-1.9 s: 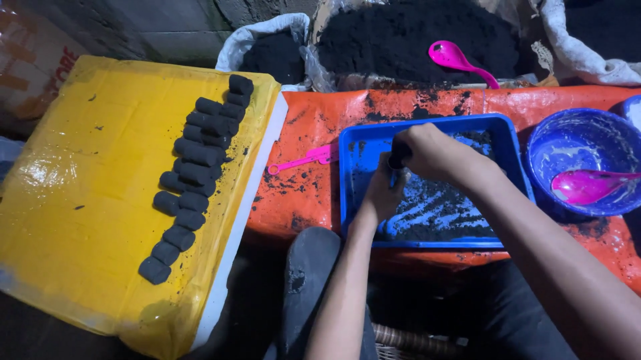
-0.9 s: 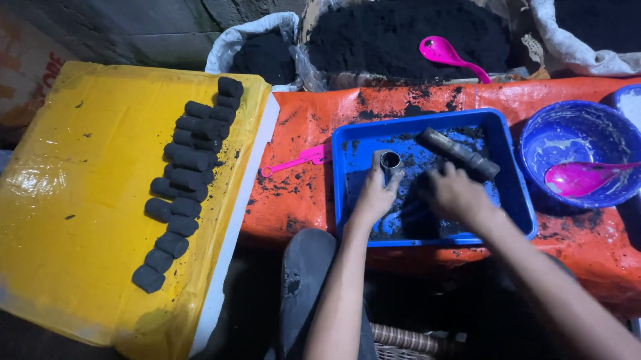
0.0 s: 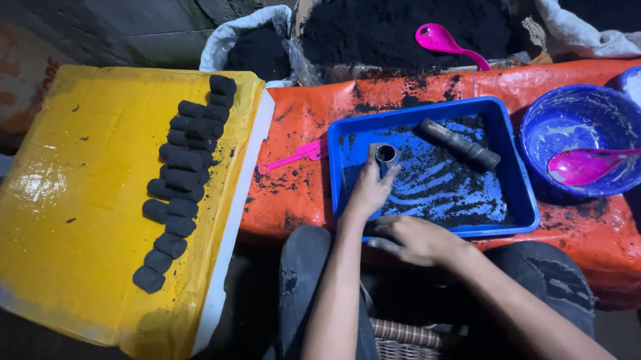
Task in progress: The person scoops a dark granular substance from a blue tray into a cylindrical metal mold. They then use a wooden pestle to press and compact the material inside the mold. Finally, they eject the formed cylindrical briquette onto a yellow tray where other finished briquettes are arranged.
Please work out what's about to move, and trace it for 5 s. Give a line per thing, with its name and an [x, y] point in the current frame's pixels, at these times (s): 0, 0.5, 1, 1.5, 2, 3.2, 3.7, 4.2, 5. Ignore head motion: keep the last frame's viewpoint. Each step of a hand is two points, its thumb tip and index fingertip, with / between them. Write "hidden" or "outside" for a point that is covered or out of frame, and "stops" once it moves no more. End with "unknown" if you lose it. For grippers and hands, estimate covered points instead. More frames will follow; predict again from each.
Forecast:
right hand: [366, 242]/[373, 241] [443, 195]/[450, 179] [397, 228]/[409, 214] [381, 235]/[392, 226] [382, 224]/[390, 229] [484, 165]/[474, 189] [461, 167]/[453, 163] [489, 160]/[488, 186] [450, 160]/[442, 182]

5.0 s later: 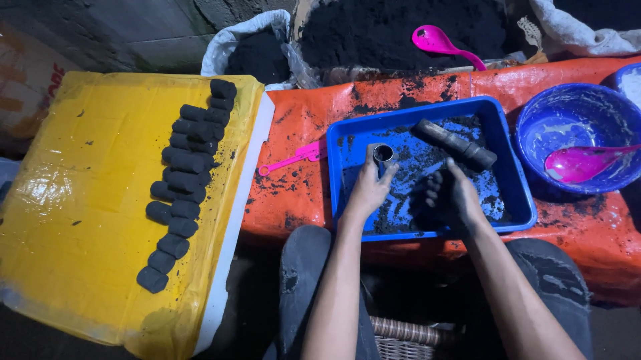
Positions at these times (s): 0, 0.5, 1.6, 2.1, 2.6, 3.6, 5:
right hand: [446, 158]/[438, 180] [457, 163]/[458, 176] [471, 160]/[474, 185] [451, 164]/[450, 160] [487, 161]/[483, 181] [371, 149]/[369, 134] [394, 172]/[388, 163]

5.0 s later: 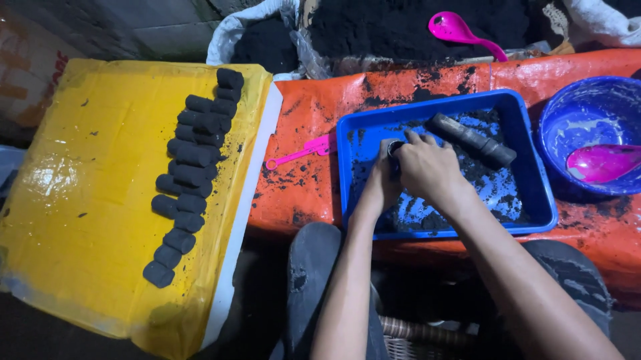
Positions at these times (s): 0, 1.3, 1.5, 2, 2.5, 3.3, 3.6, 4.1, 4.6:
dark wooden pestle: [474, 139] [474, 139] [474, 139] [470, 139] [466, 139] [417, 137] [400, 139] [394, 139] [393, 141]
left hand: [408, 171]/[398, 137] [403, 164]/[403, 147] [403, 165]/[399, 150] [407, 167]/[399, 137] [410, 161]/[401, 141] [407, 159]/[403, 150] [406, 160]/[400, 149] stops
right hand: [410, 169]/[403, 159] [405, 160]/[411, 158] [405, 164]/[411, 167] [425, 141]/[417, 127] [473, 146]/[487, 149] [434, 139]/[449, 131] [390, 145]/[424, 128] [399, 139]/[412, 124] [387, 149]/[401, 119]

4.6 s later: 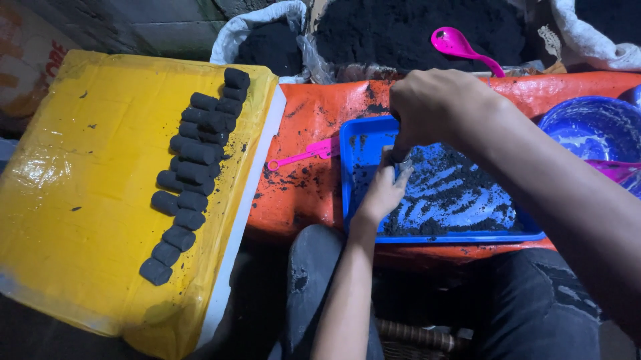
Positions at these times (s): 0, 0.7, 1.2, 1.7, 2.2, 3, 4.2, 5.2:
cylindrical metal mold: [397, 165] [402, 162] [402, 162] [402, 163] [402, 155] [400, 155] [404, 152] hidden
dark wooden pestle: [400, 148] [398, 135] [408, 123] [410, 131] [403, 133] [403, 134] [406, 129] [381, 132]
left hand: [412, 169]/[402, 152] [412, 167]/[407, 149] [399, 188]/[399, 159] [438, 291]/[436, 284] [462, 299]/[451, 295] [460, 298]/[463, 280] [456, 299]/[454, 288] [434, 289]/[440, 285]
right hand: [395, 156]/[409, 128] [371, 108]/[380, 130] [393, 111]/[394, 127] [400, 114]/[407, 135] [389, 124]/[398, 138] [387, 124]/[399, 140] [391, 115]/[403, 135] [369, 123]/[371, 136]

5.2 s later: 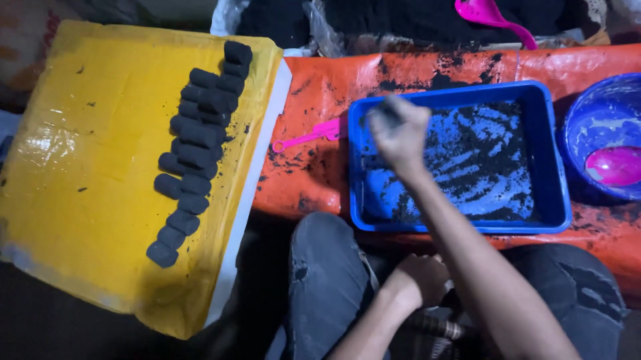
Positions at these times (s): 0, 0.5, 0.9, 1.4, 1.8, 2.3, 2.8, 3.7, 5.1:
cylindrical metal mold: hidden hidden hidden [418, 141] [430, 143] [443, 145] [457, 147] [468, 178] [478, 177]
dark wooden pestle: [389, 120] [399, 120] [408, 125] [426, 117] [420, 126] [419, 121] [486, 132] [546, 183] [553, 179]
left hand: [441, 282]/[447, 276] [456, 287]/[459, 273] [457, 288]/[458, 275] [462, 287]/[461, 274] [461, 286]/[458, 276] [463, 285]/[467, 268] [465, 228]/[470, 226] [434, 192]/[420, 174] [435, 190]/[428, 183]
right hand: [376, 110]/[378, 124] [379, 124]/[392, 133] [396, 126]/[396, 132] [427, 104]/[420, 125] [409, 121]/[406, 134] [415, 109]/[406, 131] [475, 127]/[466, 138] [619, 170]/[597, 182] [635, 166]/[614, 176]

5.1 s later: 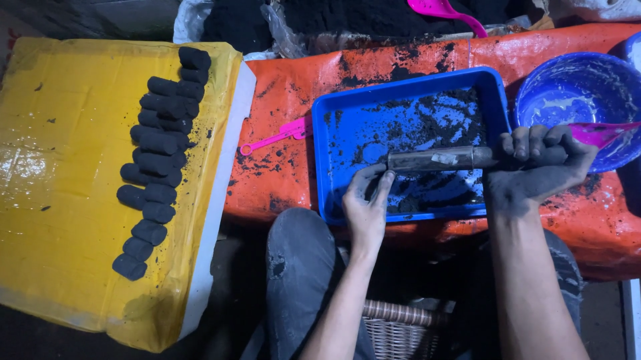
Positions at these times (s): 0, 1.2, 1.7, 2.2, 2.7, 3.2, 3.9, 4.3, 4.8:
cylindrical metal mold: [431, 160] [433, 159] [433, 158] [431, 158] [437, 153] [388, 134] [389, 154] stops
dark wooden pestle: [501, 157] [505, 156] [505, 155] [502, 156] [507, 154] [460, 161] [404, 202] [409, 208] [405, 209]
left hand: [391, 176]/[386, 169] [391, 177]/[389, 172] [395, 177]/[386, 167] [390, 177]/[384, 173] [392, 176]/[398, 177] [359, 125]/[351, 111] [402, 122]/[401, 139] [414, 133]/[405, 147] [409, 130]/[395, 145]
right hand: [571, 138]/[554, 149] [573, 138]/[557, 145] [572, 137]/[555, 143] [570, 137]/[552, 145] [574, 138]/[560, 144] [492, 144]/[474, 149] [383, 204]/[398, 212] [394, 219]/[403, 224] [394, 218]/[400, 221]

